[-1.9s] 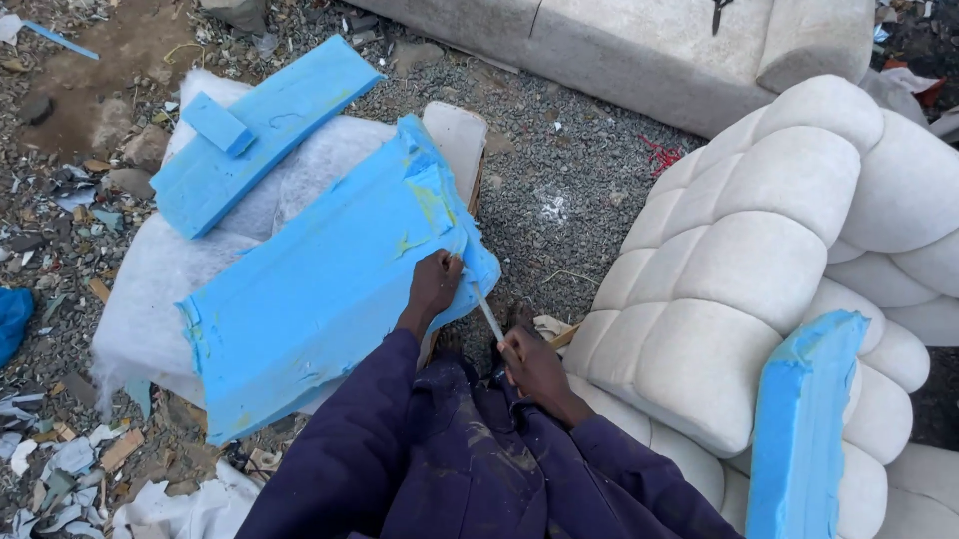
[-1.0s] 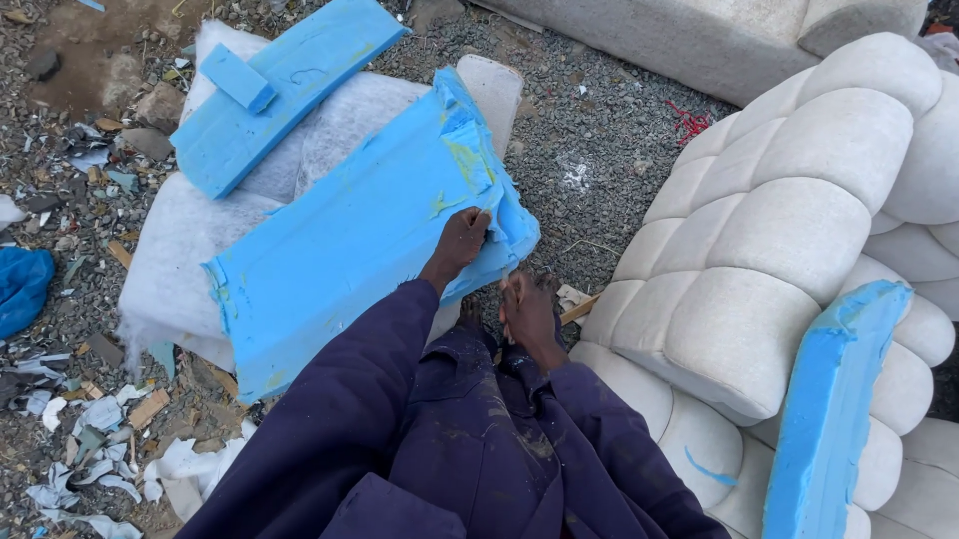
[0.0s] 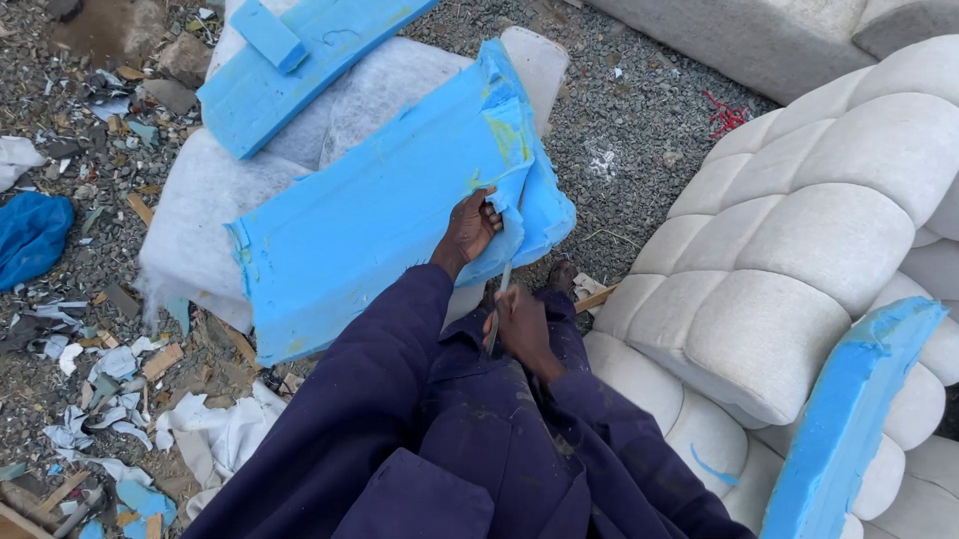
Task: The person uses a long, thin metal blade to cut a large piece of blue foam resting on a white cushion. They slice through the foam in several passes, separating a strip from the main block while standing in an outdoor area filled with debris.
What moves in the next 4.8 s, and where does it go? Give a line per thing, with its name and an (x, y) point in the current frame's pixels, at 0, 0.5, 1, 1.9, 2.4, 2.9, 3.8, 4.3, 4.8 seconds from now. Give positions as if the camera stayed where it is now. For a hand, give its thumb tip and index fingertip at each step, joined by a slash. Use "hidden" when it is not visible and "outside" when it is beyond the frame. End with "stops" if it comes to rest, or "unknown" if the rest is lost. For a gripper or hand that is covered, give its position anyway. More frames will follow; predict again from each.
large blue foam piece: (397, 210) (394, 222) (443, 180) (439, 173) (436, 171) (436, 178) (478, 163) (465, 169) (468, 165)
long thin metal blade: (502, 292) (497, 306) (562, 224) (545, 208) (516, 246) (506, 255) (555, 207) (543, 232) (523, 257)
left hand: (490, 190)/(476, 205) (521, 255)/(499, 236) (565, 162)/(559, 168) (554, 147)/(548, 148) (534, 111)/(550, 125) (498, 217)/(468, 213) (557, 172)/(541, 196) (554, 176)/(540, 203) (550, 179)/(539, 203)
right hand: (495, 292)/(493, 307) (490, 306)/(489, 313) (563, 239)/(554, 248) (547, 206)/(540, 216) (510, 252)/(504, 265) (506, 266)/(497, 273) (574, 181)/(565, 186) (560, 201)/(549, 212) (533, 242)/(530, 256)

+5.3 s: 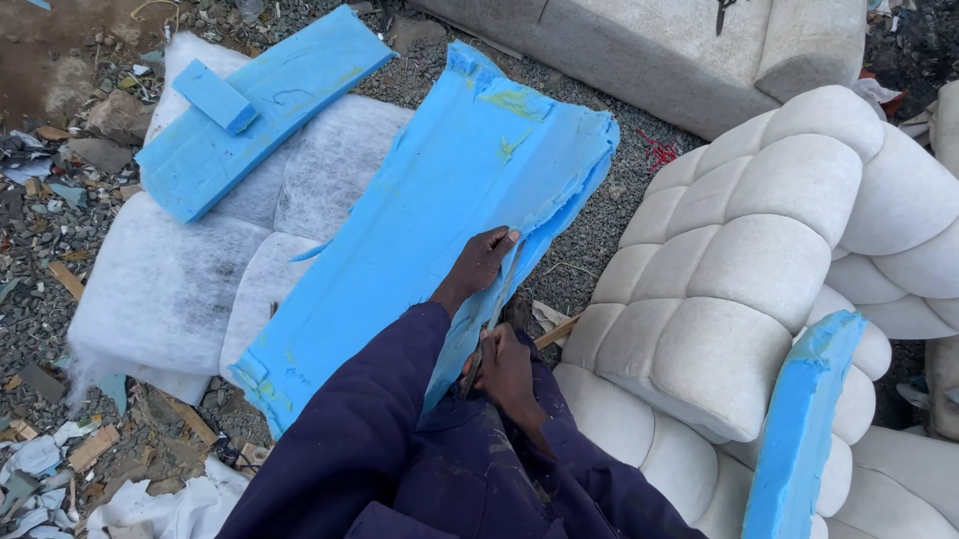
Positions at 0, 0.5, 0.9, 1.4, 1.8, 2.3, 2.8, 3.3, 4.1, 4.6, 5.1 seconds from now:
large blue foam piece: (437, 228) (436, 235) (433, 190) (421, 211) (421, 209) (419, 212) (412, 211) (409, 248) (449, 330) (417, 346) (412, 324)
long thin metal blade: (498, 307) (493, 315) (476, 268) (486, 263) (481, 301) (475, 307) (460, 338) (459, 374) (505, 384) (479, 412) (458, 400)
left hand: (514, 230)/(501, 257) (507, 218)/(499, 246) (483, 157)/(479, 185) (485, 225)/(482, 216) (489, 220)/(487, 238) (481, 217)/(479, 244) (484, 221)/(468, 237) (450, 336)/(422, 343) (504, 359)/(483, 375) (472, 400)/(450, 419) (469, 346)/(465, 334)
right hand: (483, 334)/(479, 345) (485, 331)/(480, 345) (476, 276)/(470, 287) (485, 275)/(479, 284) (475, 322)/(471, 336) (470, 322)/(467, 338) (451, 358)/(453, 375) (453, 355)/(455, 372) (510, 368)/(508, 384) (478, 403)/(477, 427) (458, 410)/(451, 420)

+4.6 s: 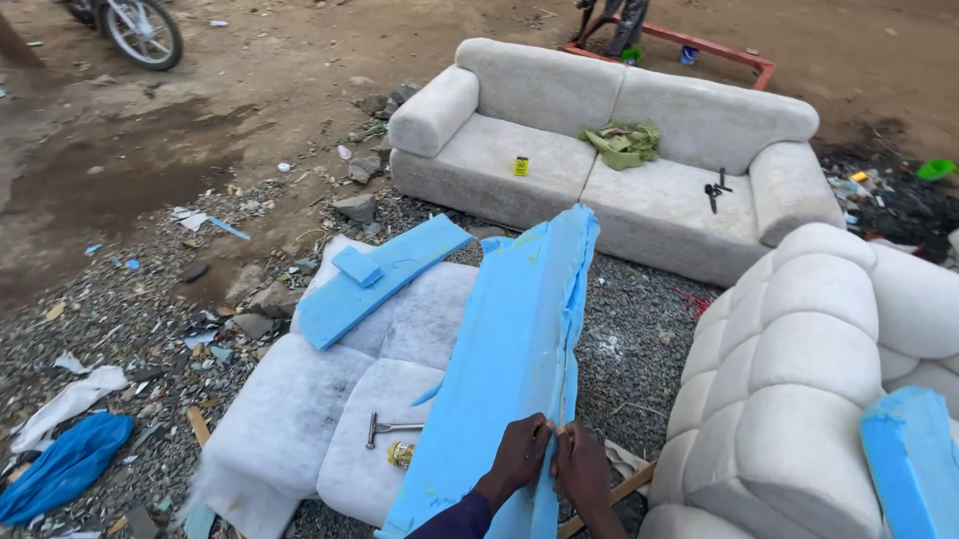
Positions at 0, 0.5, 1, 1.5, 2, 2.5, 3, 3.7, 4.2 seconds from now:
long thin metal blade: (559, 434) (540, 421) (548, 423) (550, 455) (554, 487) (560, 487) (560, 446) (560, 487) (561, 512)
left hand: (552, 420)/(535, 441) (545, 384)/(541, 386) (546, 372)/(539, 397) (547, 373)/(547, 397) (536, 366)/(541, 362) (546, 365)/(536, 387) (551, 422)/(538, 446) (549, 418)/(538, 442) (540, 400)/(537, 427)
right hand: (557, 425)/(559, 450) (541, 427)/(536, 444) (546, 431)/(543, 448) (551, 466)/(551, 487) (548, 494)/(551, 518) (557, 503)/(558, 534) (562, 467)/(564, 477) (558, 501)/(562, 535) (562, 533)/outside

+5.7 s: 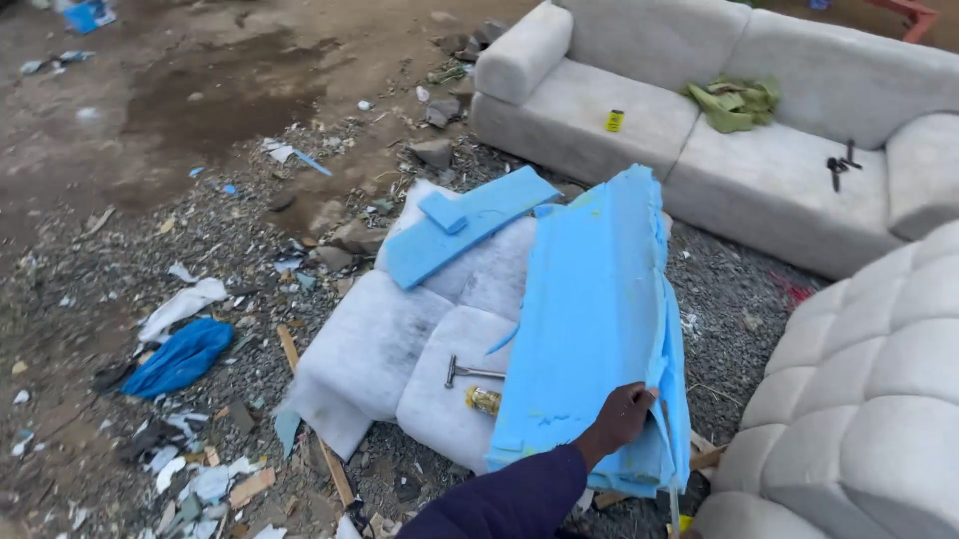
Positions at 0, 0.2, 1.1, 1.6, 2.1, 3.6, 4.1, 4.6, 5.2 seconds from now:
large blue foam piece: (592, 329) (579, 316) (582, 309) (585, 307) (583, 310) (580, 299) (586, 296) (590, 295) (565, 318)
long thin metal blade: (673, 502) (672, 454) (647, 466) (648, 428) (653, 442) (629, 475) (652, 489) (721, 514) (668, 404)
left hand: (656, 392)/(635, 408) (651, 370)/(630, 386) (644, 351)/(621, 373) (631, 380)/(625, 402) (632, 370)/(629, 394) (603, 346)/(604, 348) (607, 353)/(608, 360) (612, 363)/(601, 382) (577, 428)/(551, 436)
right hand: (648, 472)/(645, 461) (673, 468)/(672, 480) (645, 487)/(657, 507) (654, 448)/(656, 455) (656, 454)/(656, 471) (632, 526)/(631, 537) outside outside (663, 476)/(654, 484)

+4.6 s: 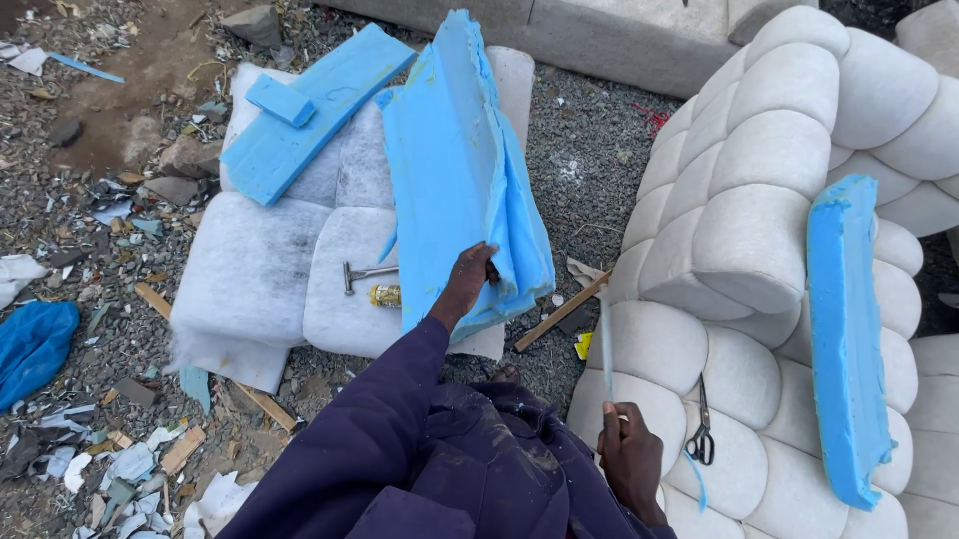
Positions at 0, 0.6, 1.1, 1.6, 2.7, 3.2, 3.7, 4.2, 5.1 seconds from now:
large blue foam piece: (462, 183) (439, 213) (447, 211) (449, 209) (453, 197) (467, 187) (474, 176) stops
long thin metal blade: (607, 347) (549, 271) (507, 268) (511, 246) (530, 294) (571, 285) (570, 284) (561, 320) (559, 296)
left hand: (497, 245)/(491, 266) (475, 315)/(454, 330) (486, 254)/(478, 275) (500, 248)/(504, 267) (504, 244)/(500, 256) (533, 177)/(529, 202) (559, 266)/(548, 264) (546, 261)/(545, 270) (557, 203)/(552, 221)
right hand: (608, 407)/(602, 420) (553, 335)/(548, 344) (523, 323)/(522, 325) (524, 279)/(532, 279) (537, 320)/(540, 326) (574, 288)/(575, 300) (579, 287)/(574, 297) (564, 334)/(563, 350) (561, 312)/(551, 328)

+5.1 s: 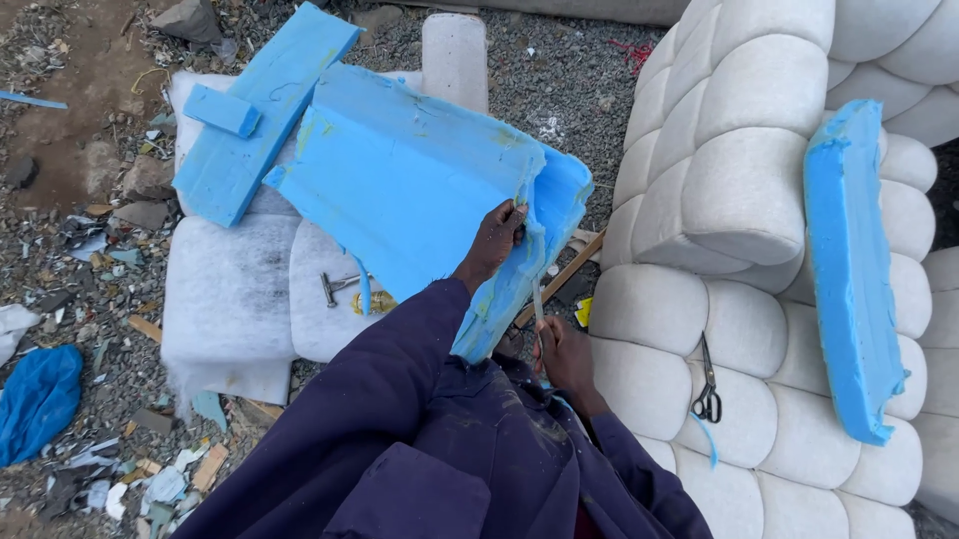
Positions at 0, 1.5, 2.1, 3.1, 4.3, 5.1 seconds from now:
large blue foam piece: (432, 195) (427, 204) (419, 189) (514, 83) (486, 107) (409, 184)
long thin metal blade: (538, 304) (518, 321) (517, 259) (558, 189) (545, 195) (493, 292)
left hand: (522, 205)/(519, 225) (525, 287)/(491, 274) (411, 334)/(399, 315) (554, 151)/(527, 167) (539, 152)/(520, 175) (493, 242)/(482, 263)
right hand: (542, 322)/(534, 339) (517, 338)/(515, 337) (520, 264)/(514, 274) (564, 204)/(551, 209) (544, 222)/(545, 224) (487, 323)/(488, 334)

